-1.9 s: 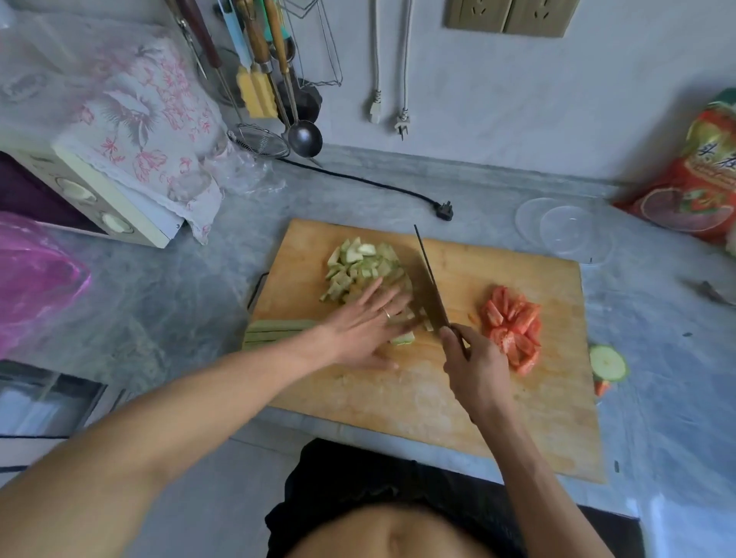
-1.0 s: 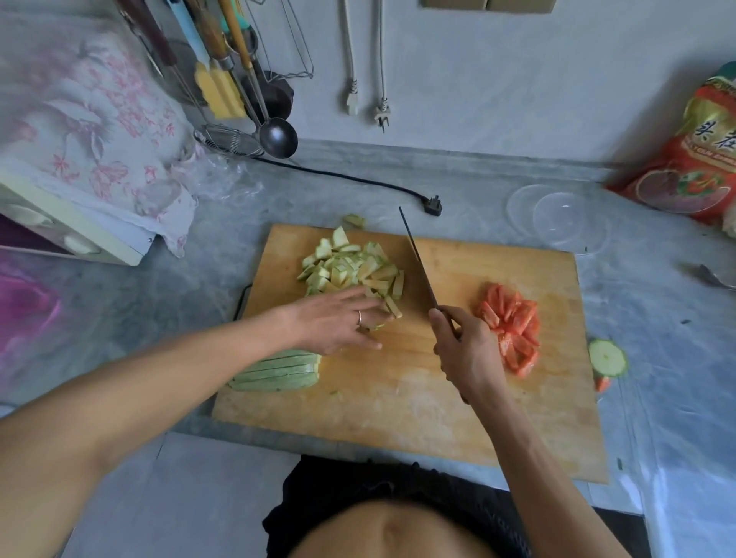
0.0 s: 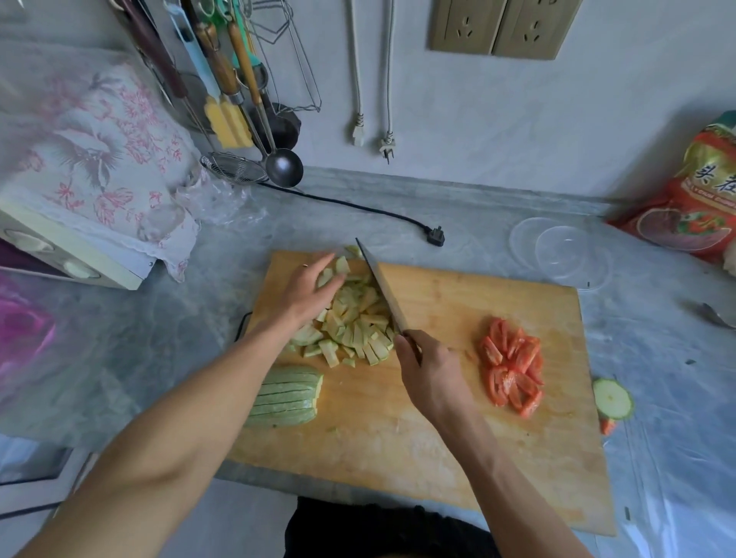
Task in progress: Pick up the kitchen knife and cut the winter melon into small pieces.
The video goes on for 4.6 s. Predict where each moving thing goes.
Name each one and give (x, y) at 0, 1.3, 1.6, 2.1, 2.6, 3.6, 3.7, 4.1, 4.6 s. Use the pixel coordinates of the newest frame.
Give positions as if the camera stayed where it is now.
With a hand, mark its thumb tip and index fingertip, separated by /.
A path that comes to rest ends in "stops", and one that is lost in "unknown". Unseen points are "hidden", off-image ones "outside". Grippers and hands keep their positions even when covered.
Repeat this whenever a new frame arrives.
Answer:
kitchen cleaver: (390, 303) (409, 303) (408, 320) (363, 320) (404, 347) (396, 342) (392, 347) (375, 348) (391, 363)
sliced green melon block: (279, 396) (279, 396) (279, 396) (279, 396) (279, 396) (279, 396) (279, 396) (286, 392) (302, 395)
pile of chopped melon pieces: (347, 316) (340, 322) (339, 320) (333, 323) (333, 303) (329, 312) stops
left hand: (346, 273)/(337, 250) (344, 265)/(354, 253) (307, 279)/(311, 265) (322, 291)/(317, 271) (374, 369)/(378, 363) (279, 352)/(281, 336) (286, 399)/(287, 357) (287, 427)/(298, 354) (311, 439)/(320, 368)
right hand: (400, 335)/(398, 347) (415, 335)/(412, 337) (417, 354)/(411, 357) (370, 360)/(370, 364) (404, 393)/(398, 387) (400, 387)/(389, 386) (397, 386)/(384, 388) (372, 382)/(355, 391) (397, 400)/(382, 411)

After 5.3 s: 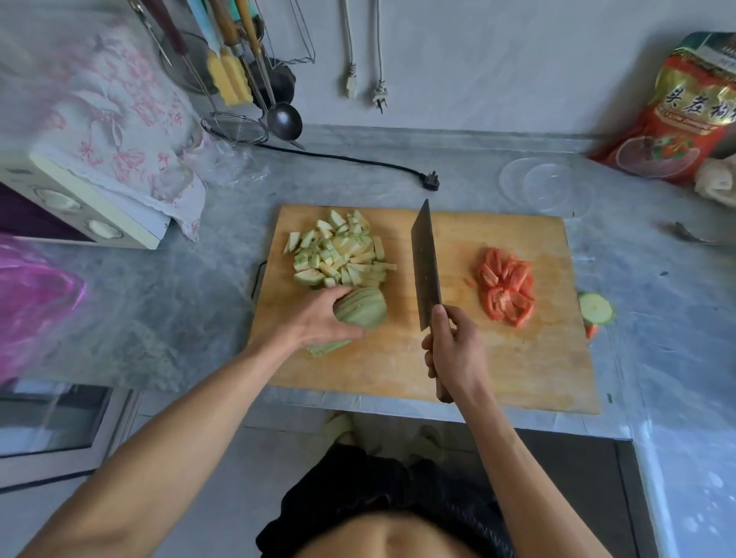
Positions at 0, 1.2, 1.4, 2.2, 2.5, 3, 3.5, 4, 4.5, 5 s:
kitchen cleaver: (428, 277) (441, 335) (426, 346) (411, 350) (418, 348) (426, 348) (399, 344) (411, 347) stops
sliced green melon block: (351, 315) (376, 340) (378, 342) (374, 341) (377, 346) (376, 349) (377, 348) (359, 355) (366, 351) (376, 349)
left hand: (369, 338)/(361, 296) (397, 361)/(371, 306) (400, 362)/(370, 308) (389, 370)/(374, 306) (386, 372)/(377, 313) (395, 374)/(373, 320) (395, 374)/(370, 318) (358, 318)/(359, 305) (372, 376)/(366, 323) (385, 379)/(384, 321)
right hand: (438, 306)/(425, 317) (460, 372)/(454, 387) (447, 388)/(442, 402) (431, 394)/(428, 413) (437, 391)/(432, 404) (443, 391)/(442, 412) (416, 389)/(420, 407) (429, 386)/(426, 407) (437, 393)/(428, 409) (433, 394)/(427, 406)

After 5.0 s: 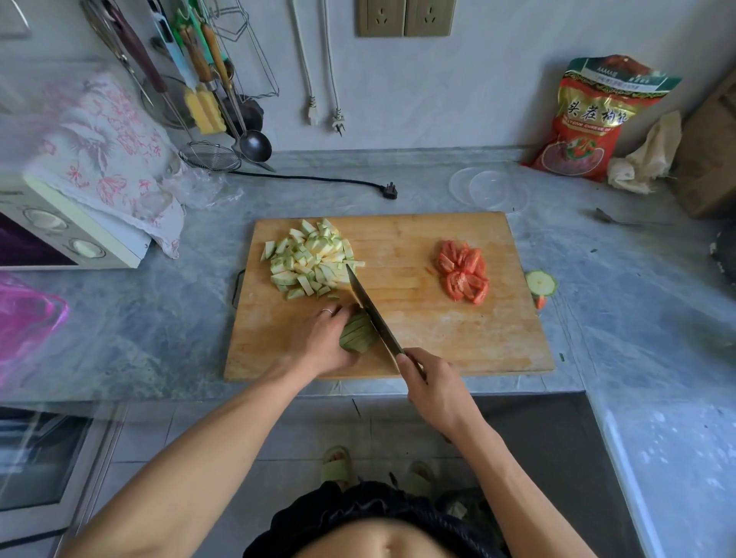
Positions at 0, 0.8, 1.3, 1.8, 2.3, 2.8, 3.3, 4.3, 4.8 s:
kitchen cleaver: (378, 322) (401, 322) (394, 320) (379, 322) (381, 319) (378, 331) (370, 325) (381, 329) (373, 334)
sliced green melon block: (351, 334) (341, 353) (346, 333) stops
left hand: (361, 357)/(356, 307) (318, 360)/(361, 330) (360, 349)/(340, 313) (364, 352)/(345, 319) (358, 353)/(353, 322) (349, 354)/(344, 325) stops
right hand: (401, 355)/(398, 370) (418, 352)/(409, 365) (413, 351)/(408, 372) (400, 347)/(404, 368) (400, 350)/(404, 375) (403, 353)/(410, 378) (391, 359)/(394, 372) (409, 349)/(409, 374) (399, 359)/(406, 381)

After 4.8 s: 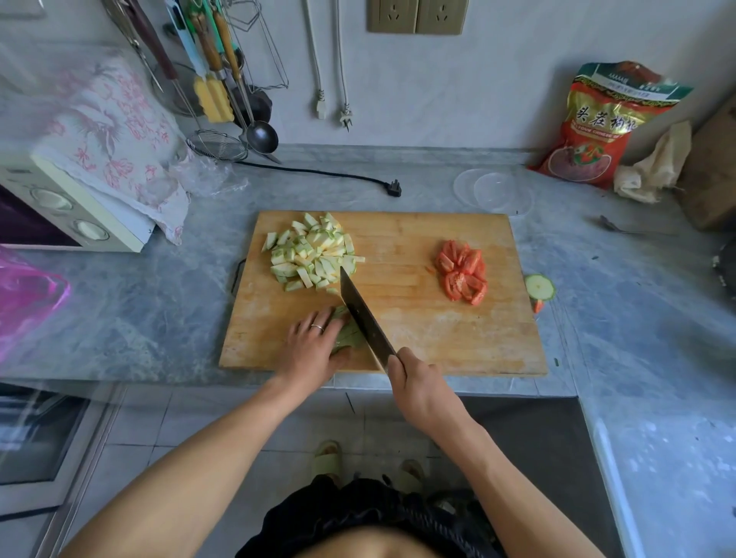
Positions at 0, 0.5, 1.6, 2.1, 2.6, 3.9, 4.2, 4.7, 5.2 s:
kitchen cleaver: (369, 328) (368, 328) (373, 314) (329, 310) (295, 291) (360, 263) (360, 260) (357, 265) (350, 265)
sliced green melon block: (344, 330) (344, 333) (349, 328) (304, 324) (293, 315) (298, 325) stops
left hand: (347, 352)/(338, 322) (349, 352)/(341, 321) (354, 346)/(346, 308) (320, 337)/(297, 308) (308, 329)/(284, 305) (325, 251)/(333, 252) (303, 249)/(319, 250) (286, 267)/(302, 248) (277, 268)/(288, 253)
right hand: (393, 355)/(400, 376) (392, 358)/(401, 375) (398, 341)/(405, 364) (362, 332)/(374, 351) (331, 311)/(345, 327) (375, 279)/(380, 275) (378, 277)/(383, 273) (382, 284)/(389, 286) (385, 282)/(390, 294)

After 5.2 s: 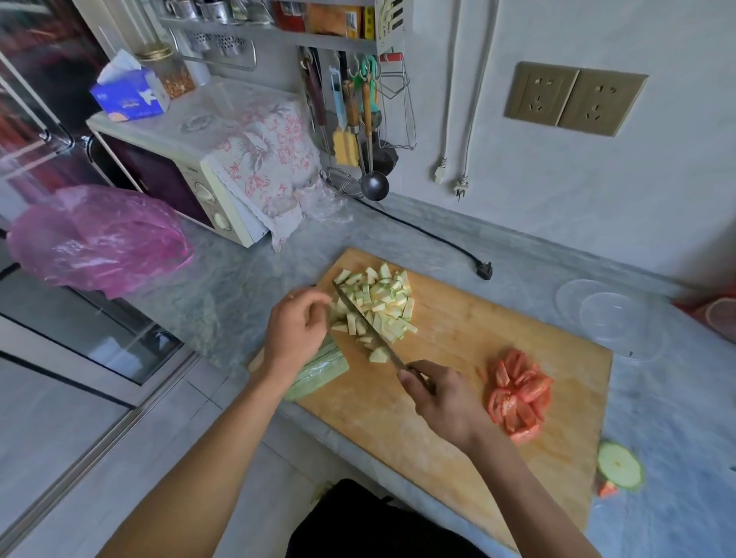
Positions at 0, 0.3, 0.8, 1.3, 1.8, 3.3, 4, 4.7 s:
kitchen cleaver: (376, 336) (352, 343) (333, 338) (335, 340) (334, 343) (329, 344) (330, 336) (323, 346)
left hand: (313, 309)/(329, 300) (331, 377)/(323, 350) (330, 374)/(320, 350) (332, 372)/(321, 349) (331, 372)/(319, 355) stops
right hand: (402, 369)/(406, 383) (376, 366)/(382, 391) (357, 364)/(370, 387) (357, 363)/(373, 381) (355, 374)/(367, 386) (351, 374)/(363, 386) (358, 363)/(372, 385) (344, 374)/(361, 388)

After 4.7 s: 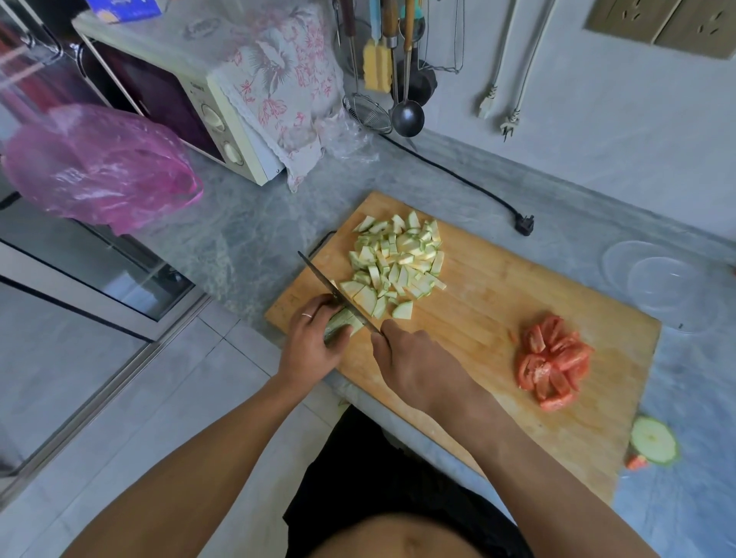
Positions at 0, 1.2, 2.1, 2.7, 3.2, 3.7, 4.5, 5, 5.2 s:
kitchen cleaver: (350, 301) (350, 307) (342, 307) (367, 303) (346, 315) (335, 305) (367, 308) (343, 315) (342, 313)
sliced green melon block: (339, 324) (333, 327) (333, 329) (333, 331) (330, 331) (331, 332) (326, 334) (327, 334) (330, 329)
left hand: (349, 324)/(337, 309) (347, 332)/(336, 314) (347, 333)/(337, 316) (341, 338)/(337, 314) (342, 339)/(331, 318) (341, 337)/(330, 317) (336, 349)/(332, 317) (340, 345)/(327, 319) (342, 338)/(329, 314)
right hand: (372, 333)/(389, 349) (381, 332)/(397, 356) (367, 336)/(381, 349) (397, 323)/(409, 353) (379, 338)/(398, 365) (364, 334)/(380, 352) (396, 327)/(407, 357) (375, 338)/(393, 364) (373, 337)/(390, 361)

